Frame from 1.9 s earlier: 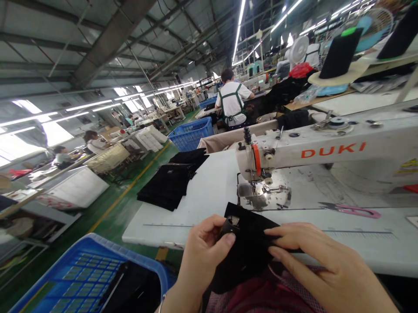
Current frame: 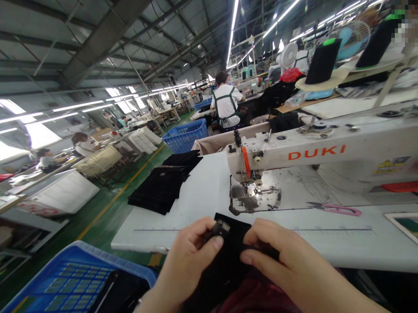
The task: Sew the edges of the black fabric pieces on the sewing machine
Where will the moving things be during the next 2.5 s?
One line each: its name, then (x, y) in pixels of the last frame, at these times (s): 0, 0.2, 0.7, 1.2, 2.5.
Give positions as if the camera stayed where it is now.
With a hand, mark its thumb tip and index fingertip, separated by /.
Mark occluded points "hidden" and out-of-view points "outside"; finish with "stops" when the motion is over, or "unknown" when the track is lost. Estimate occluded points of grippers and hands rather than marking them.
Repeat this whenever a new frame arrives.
black fabric piece: (225, 265) (203, 263) (217, 207) (222, 207) (223, 206)
left hand: (221, 237)/(223, 241) (214, 214)/(217, 215) (237, 181)/(236, 177) (242, 195)/(248, 191) (241, 193)/(248, 190)
right hand: (247, 255)/(251, 259) (238, 251)/(239, 248) (248, 205)/(240, 205) (255, 210)/(243, 207) (253, 211)/(242, 207)

